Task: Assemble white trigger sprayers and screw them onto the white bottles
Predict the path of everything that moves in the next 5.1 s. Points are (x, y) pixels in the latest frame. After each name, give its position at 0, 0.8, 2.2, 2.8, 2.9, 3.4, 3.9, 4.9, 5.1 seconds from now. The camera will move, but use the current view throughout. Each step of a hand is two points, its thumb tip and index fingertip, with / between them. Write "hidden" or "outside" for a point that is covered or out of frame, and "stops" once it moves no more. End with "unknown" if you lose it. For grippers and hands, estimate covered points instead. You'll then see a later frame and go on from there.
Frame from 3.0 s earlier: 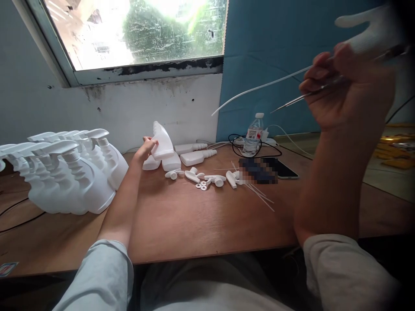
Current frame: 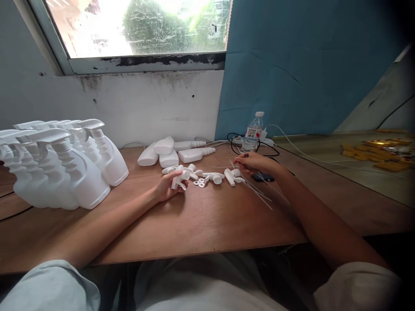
small screwdriver: (243, 168) (215, 180) (208, 189) (206, 190) (204, 191) (202, 188) (203, 191) (207, 192) (210, 186)
white trigger sprayer: (181, 178) (180, 183) (181, 188) (178, 184) (177, 185) (178, 182) (178, 182) (181, 186) (182, 188)
right hand: (231, 158)/(235, 163) (201, 178)/(201, 181) (205, 188)/(200, 194) (201, 186)/(197, 193) (199, 188)/(196, 195) (197, 185)/(192, 190) (198, 189)/(193, 193) (204, 189)/(199, 197) (205, 182)/(202, 189)

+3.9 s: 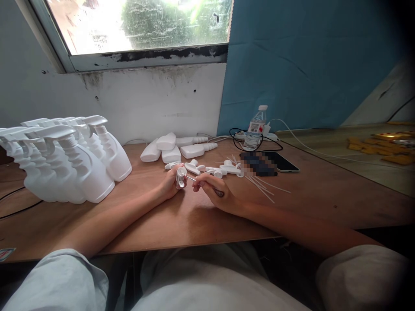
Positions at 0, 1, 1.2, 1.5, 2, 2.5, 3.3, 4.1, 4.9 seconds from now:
small screwdriver: (206, 185) (210, 186) (213, 179) (213, 167) (221, 167) (218, 171) (219, 172) (210, 144) (263, 81)
white plastic bottle: (117, 159) (117, 159) (117, 159) (117, 159) (117, 159) (117, 159) (116, 159) (156, 159) (205, 108)
white trigger sprayer: (96, 122) (96, 122) (96, 122) (96, 122) (96, 122) (96, 122) (95, 119) (142, 115) (280, 24)
left hand: (184, 163)/(183, 171) (187, 165)/(189, 176) (191, 166)/(191, 178) (187, 162)/(189, 174) (187, 169)/(182, 165) (188, 170)/(187, 168) (105, 108)/(98, 102) (151, 115)/(149, 106) (196, 131)/(187, 105)
right hand: (201, 182)/(196, 187) (207, 183)/(202, 191) (208, 176)/(205, 183) (215, 162)/(213, 164) (219, 155)/(220, 166) (212, 162)/(214, 173) (211, 163)/(213, 175) (194, 144)/(191, 148) (252, 53)/(253, 62)

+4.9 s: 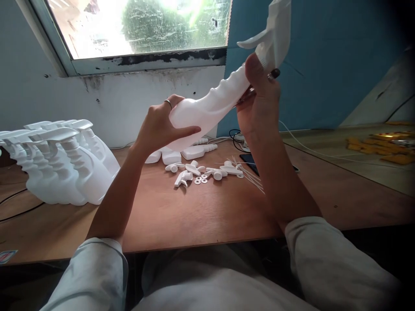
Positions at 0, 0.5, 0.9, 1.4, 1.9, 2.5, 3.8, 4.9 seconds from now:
small screwdriver: (261, 85) (281, 70) (271, 77) (314, 70) (279, 84) (227, 116) (230, 105) (198, 129)
white plastic bottle: (204, 111) (196, 120) (195, 120) (189, 134) (198, 141) (190, 142) stops
white trigger sprayer: (274, 35) (279, 19) (291, 29) (381, 7) (349, 18) (207, 91) (179, 119) (176, 121)
thin white dip tube: hidden hidden hidden (280, 109) (251, 120) (234, 151) hidden hidden
left hand: (196, 132)/(187, 108) (185, 126)/(179, 122) (182, 120)/(176, 129) (185, 139)/(183, 130) (197, 145)/(195, 140) (186, 82)/(193, 88) (184, 93)/(182, 111) (167, 105)/(168, 114)
right hand: (249, 59)/(250, 66) (263, 52)/(252, 44) (254, 58)/(247, 51) (399, 13)/outside (317, 39)/(305, 40) (210, 90)/(213, 113) (238, 70)/(224, 108) (194, 131)/(190, 135)

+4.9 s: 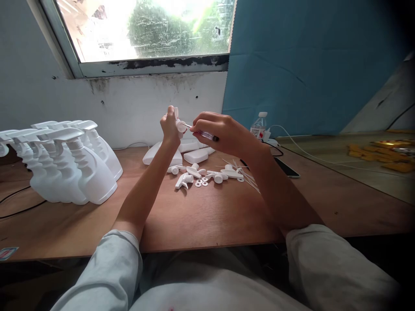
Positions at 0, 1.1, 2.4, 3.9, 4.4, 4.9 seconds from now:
small screwdriver: (201, 132) (210, 125) (214, 129) (226, 152) (228, 153) (214, 131)
white trigger sprayer: (179, 124) (181, 124) (187, 120) (173, 177) stops
white plastic bottle: (99, 181) (99, 181) (99, 181) (99, 181) (122, 172) (153, 159)
white trigger sprayer: (67, 136) (67, 136) (67, 136) (67, 136) (99, 123) (153, 101)
left hand: (171, 108)/(171, 117) (181, 107)/(179, 114) (192, 120)/(189, 123) unknown
right hand: (197, 134)/(193, 138) (203, 126)/(205, 133) (201, 135)/(207, 138) (215, 167)/(212, 164) (216, 167)/(212, 163) (193, 141)/(188, 135)

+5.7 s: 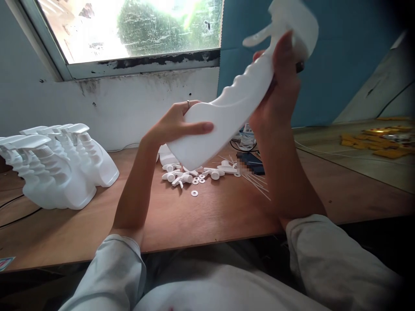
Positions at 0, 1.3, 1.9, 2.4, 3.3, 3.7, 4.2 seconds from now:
small screwdriver: (297, 68) hidden (304, 77) (206, 129) (194, 148) (209, 190) (247, 138)
white plastic bottle: (217, 118) (196, 128) (193, 134) hidden hidden (185, 137) (185, 137)
white trigger sprayer: (290, 26) hidden outside (186, 122) (172, 153) (184, 184) (180, 187)
thin white dip tube: hidden hidden (273, 85) (237, 92) (211, 101) (213, 143) (244, 152)
left hand: (213, 127)/(208, 113) (191, 133)/(193, 123) (194, 135)/(194, 127) (174, 104)/(190, 122) (171, 147)/(173, 151) (191, 183)/(188, 180) (179, 184)/(183, 181)

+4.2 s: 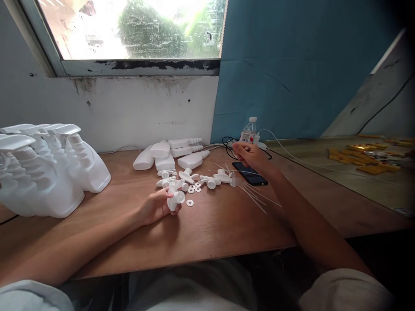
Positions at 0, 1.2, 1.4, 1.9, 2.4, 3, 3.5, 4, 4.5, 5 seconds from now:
small screwdriver: (245, 149) (244, 159) (241, 160) (209, 178) (199, 200) (195, 204) (197, 206) (198, 207) (201, 199) (201, 201)
thin white dip tube: (241, 164) (239, 187) (240, 189) (241, 198) stops
left hand: (174, 195)/(179, 190) (171, 186)/(179, 189) (171, 187)/(179, 189) (174, 186)/(175, 193) (174, 188)/(171, 191) (174, 185)/(170, 189) (175, 189)/(170, 188) (176, 190)/(172, 189) (175, 192)/(173, 195) (176, 194)/(172, 195)
right hand: (233, 143)/(240, 155) (236, 144)/(240, 158) (230, 149)/(240, 162) (211, 168)/(201, 178) (194, 199)/(190, 200) (191, 207)/(185, 206) (190, 207)/(189, 209) (192, 208)/(191, 213) (195, 199)/(197, 209) (193, 202)/(196, 212)

